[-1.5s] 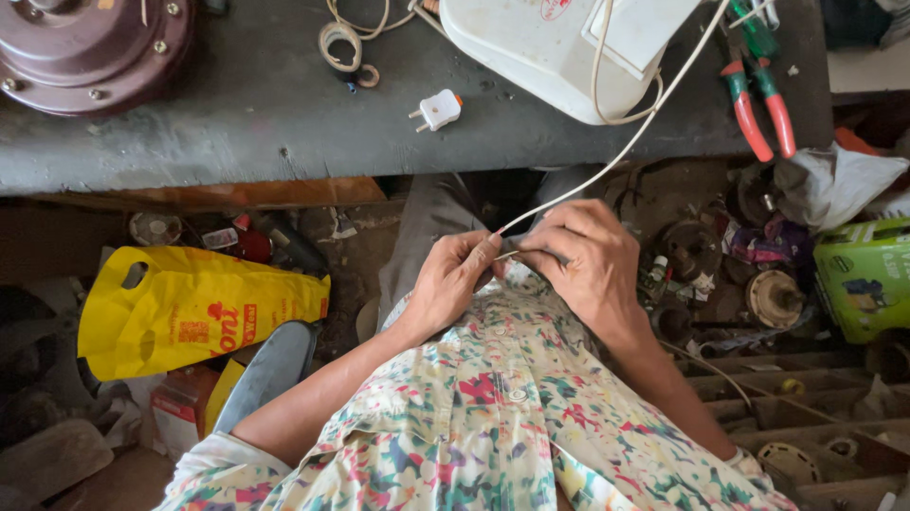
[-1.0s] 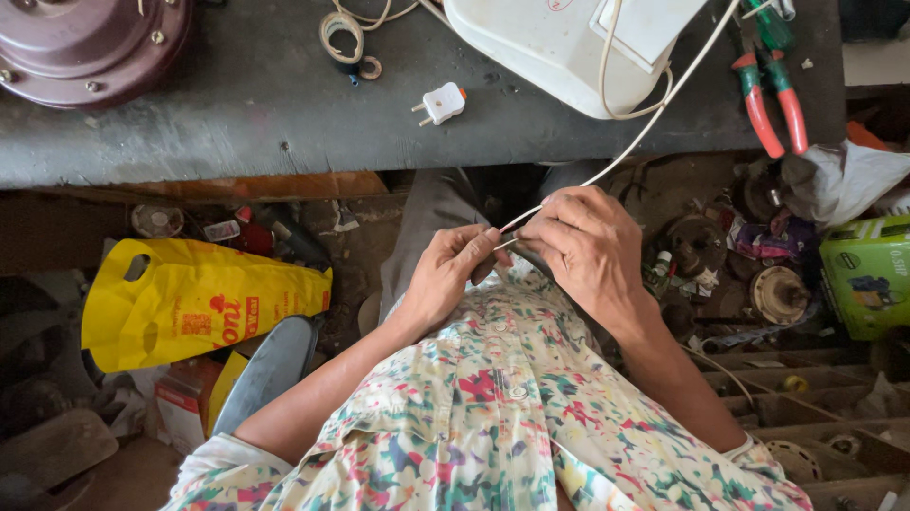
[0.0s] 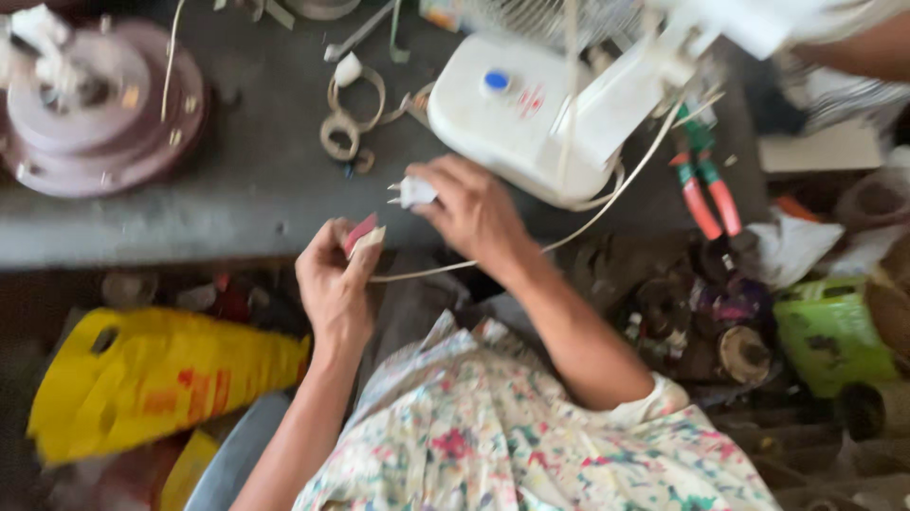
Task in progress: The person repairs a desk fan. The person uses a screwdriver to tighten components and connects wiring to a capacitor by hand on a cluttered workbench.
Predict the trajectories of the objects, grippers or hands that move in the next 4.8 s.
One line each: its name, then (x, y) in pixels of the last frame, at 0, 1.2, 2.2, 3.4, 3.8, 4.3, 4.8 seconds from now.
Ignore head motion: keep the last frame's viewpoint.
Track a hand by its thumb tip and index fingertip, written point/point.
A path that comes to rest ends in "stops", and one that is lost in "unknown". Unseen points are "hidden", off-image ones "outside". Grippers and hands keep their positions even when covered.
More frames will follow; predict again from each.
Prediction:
white fan power cord: (569, 238) (512, 287) (502, 288) (534, 286) (533, 287) (524, 284) (516, 281)
white two-pin plug body: (415, 193) (381, 199) (389, 195) (411, 204) (407, 204) (406, 198) (402, 193)
white plug cover: (418, 190) (384, 195) (390, 191) (413, 198) (410, 198) (409, 193) (405, 190)
small orange cord sleeve: hidden (400, 189) (414, 185) (429, 192) (425, 194) (423, 190) (419, 186)
left hand: (377, 235)/(356, 254) (385, 218)/(364, 151) (396, 207)/(361, 158) (415, 213)/(380, 155) (413, 213)/(380, 158) (410, 210)/(380, 152) (406, 207)/(378, 148)
right hand: (420, 204)/(411, 166) (618, 171)/(630, 158) (650, 178)/(652, 166) outside outside outside outside

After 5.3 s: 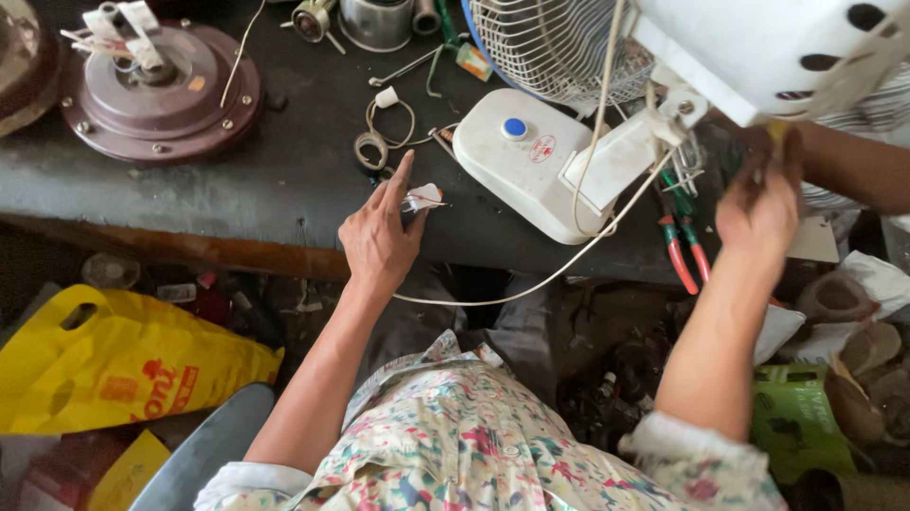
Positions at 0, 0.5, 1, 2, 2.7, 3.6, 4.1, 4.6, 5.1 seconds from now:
white fan power cord: (532, 288) (524, 271) (541, 258) (552, 251) (500, 282) stops
white two-pin plug body: (422, 199) (398, 202) (395, 207) (396, 206) (400, 207) (406, 190) (406, 190) (406, 190) (413, 189)
white plug cover: (425, 196) (400, 199) (398, 204) (398, 203) (402, 204) (409, 187) (409, 187) (408, 187) (416, 186)
small orange cord sleeve: (439, 193) (417, 200) (412, 206) hidden hidden hidden hidden hidden hidden
yellow-handled screwdriver: (776, 135) (638, 251) (446, 163) (409, 180) (404, 170) (421, 148) (421, 144) (422, 152) (429, 149)
left hand: (421, 214)/(405, 149) (392, 217)/(381, 141) (391, 223)/(365, 148) (393, 222)/(364, 144) (395, 224)/(369, 148) (405, 204)/(377, 124) (367, 200)/(370, 174) (375, 199)/(370, 162) (391, 205)/(374, 145)
right hand: (777, 156)/(799, 132) (647, 268)/(624, 233) (428, 175)/(454, 118) (400, 184)/(401, 159) (383, 196)/(384, 173) (399, 166)/(393, 123) (407, 163)/(396, 108) (414, 167)/(398, 127) (409, 163)/(409, 124)

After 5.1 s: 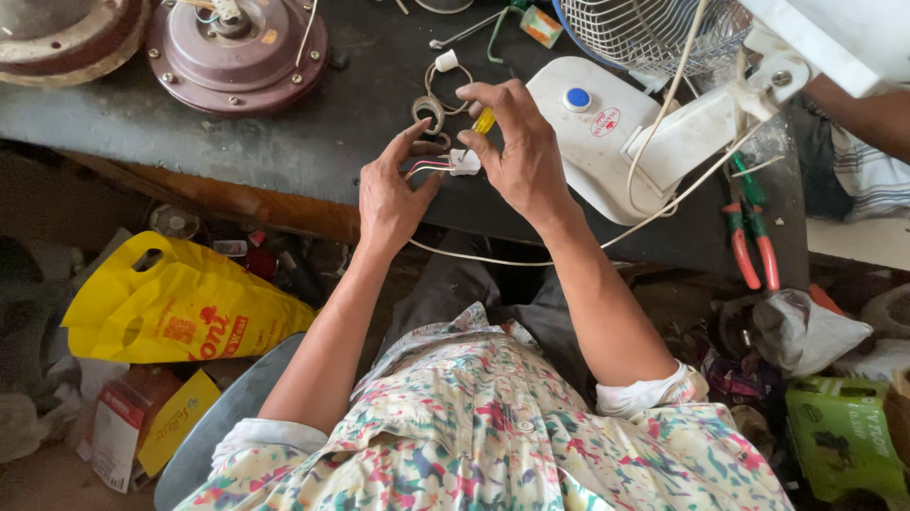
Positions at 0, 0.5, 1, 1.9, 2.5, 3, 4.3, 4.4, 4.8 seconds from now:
white plug cover: (465, 160) (463, 159) (465, 160) (464, 164) (464, 163) (464, 161) (484, 146) (484, 141) (477, 137)
left hand: (438, 179)/(427, 115) (436, 175)/(424, 115) (435, 176)/(425, 116) (437, 172)/(424, 114) (433, 174)/(423, 114) (441, 177)/(428, 114) (445, 180)/(421, 93) stops
right hand: (462, 135)/(468, 93) (475, 142)/(464, 85) (459, 130)/(470, 83) (473, 137)/(463, 88) (490, 131)/(465, 115) (462, 178)/(459, 147) (487, 163)/(474, 126) (485, 154)/(477, 117) (492, 155)/(484, 137)

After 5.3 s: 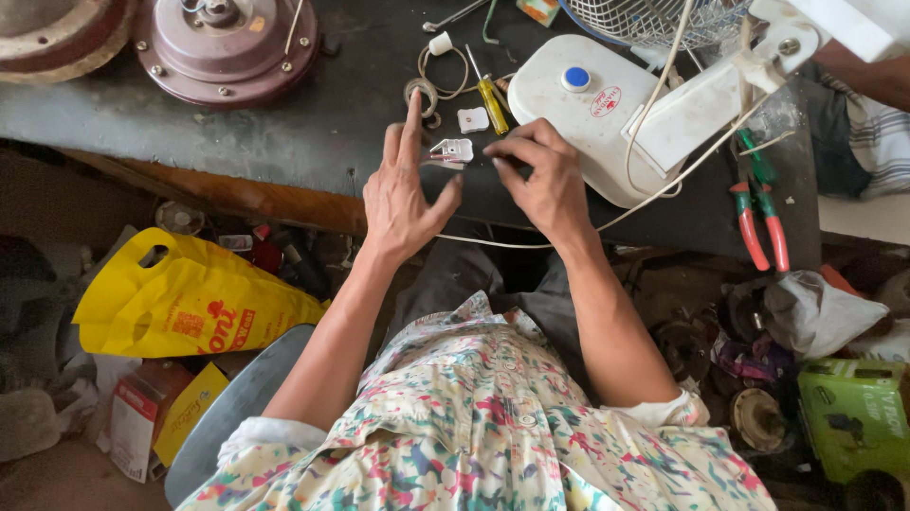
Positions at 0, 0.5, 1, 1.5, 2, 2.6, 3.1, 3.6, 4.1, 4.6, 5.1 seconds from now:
white fan power cord: (543, 246) (616, 242) (634, 236) (627, 240) (624, 240) (623, 241) (620, 242) (609, 251) (612, 253) (617, 247) (618, 246)
small orange cord sleeve: (499, 179) (514, 207) (543, 226) (536, 230) (532, 233) (535, 237) (526, 245) (517, 250) (508, 254) (518, 256) (520, 259)
left hand: (452, 182)/(409, 95) (474, 207)/(473, 222) (507, 237)/(500, 243) (507, 241)/(496, 244) (509, 250)/(496, 250) (510, 254)/(498, 255) (511, 258)/(504, 256) (499, 247)/(506, 194) (509, 261)/(499, 195) stops
right hand: (497, 162)/(489, 149) (518, 212)/(520, 198) (545, 234)/(553, 218) (536, 239)/(549, 218) (540, 237)/(542, 225) (540, 245)/(542, 231) (534, 249)/(537, 233) (508, 273)/(510, 259) (515, 256)/(520, 239) (527, 261)/(526, 251) (528, 266)/(527, 253)

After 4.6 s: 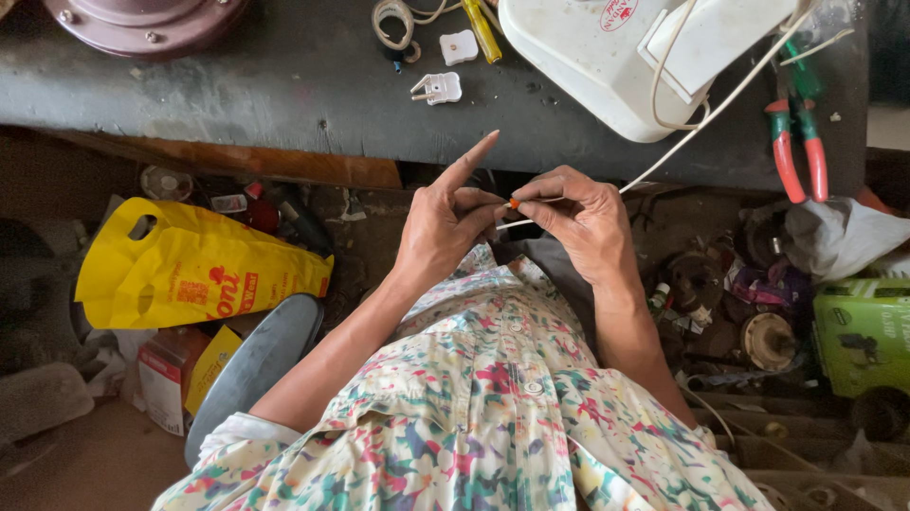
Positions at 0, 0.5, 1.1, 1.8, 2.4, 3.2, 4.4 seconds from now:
small orange cord sleeve: (513, 203) (516, 207) (514, 206) (515, 210) (520, 208) (504, 197) (497, 121)
left hand: (500, 212)/(491, 131) (502, 215)/(493, 130) (499, 218)/(481, 114) (502, 219)/(490, 123) (511, 217)/(493, 124) (499, 210)/(474, 127) (423, 96)/outside
right hand: (524, 208)/(522, 197) (526, 213)/(524, 198) (521, 212)/(521, 194) (522, 214)/(520, 196) (526, 216)/(526, 199) (524, 202)/(537, 155) (496, 95)/(503, 81)

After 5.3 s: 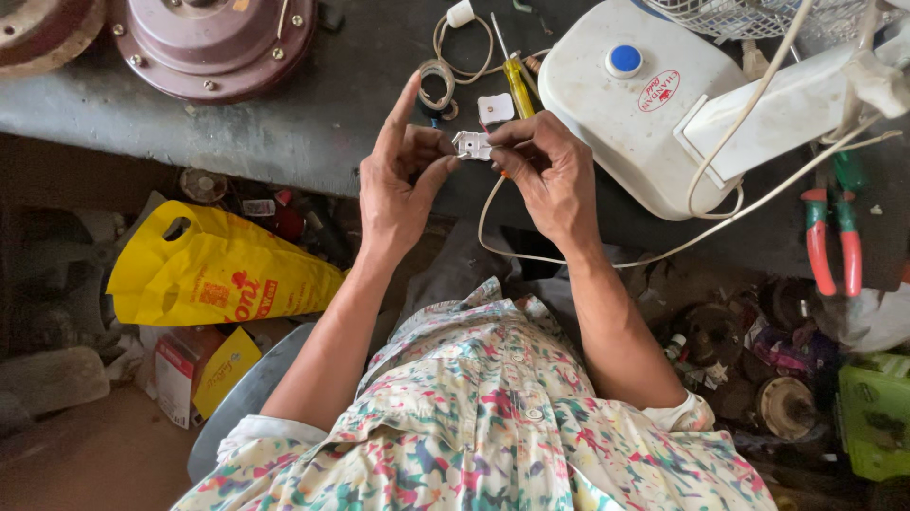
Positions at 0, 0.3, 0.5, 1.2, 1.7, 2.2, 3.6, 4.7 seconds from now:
white fan power cord: (628, 264) (631, 260) (631, 260) (630, 259) (628, 258) (626, 257) (626, 259) (644, 246)
small orange cord sleeve: (505, 173) (503, 189) (502, 186) (496, 188) (493, 187) (489, 188) (487, 188) (528, 223)
metal plug pin: (456, 158) (470, 166) (472, 161) (471, 159) (472, 158) (473, 158) (475, 159) (492, 206)
left hand: (452, 162)/(414, 78) (466, 171)/(430, 89) (473, 173)/(435, 92) (467, 169)/(430, 94) (468, 167)/(429, 95) (470, 168)/(427, 95) (469, 168)/(424, 94) (484, 214)/(464, 144)
right hand: (489, 152)/(498, 142) (482, 169)/(495, 153) (481, 164)/(489, 155) (477, 158)/(486, 153) (477, 159)/(485, 152) (475, 165)/(484, 153) (475, 169)/(484, 153) (522, 200)/(527, 193)

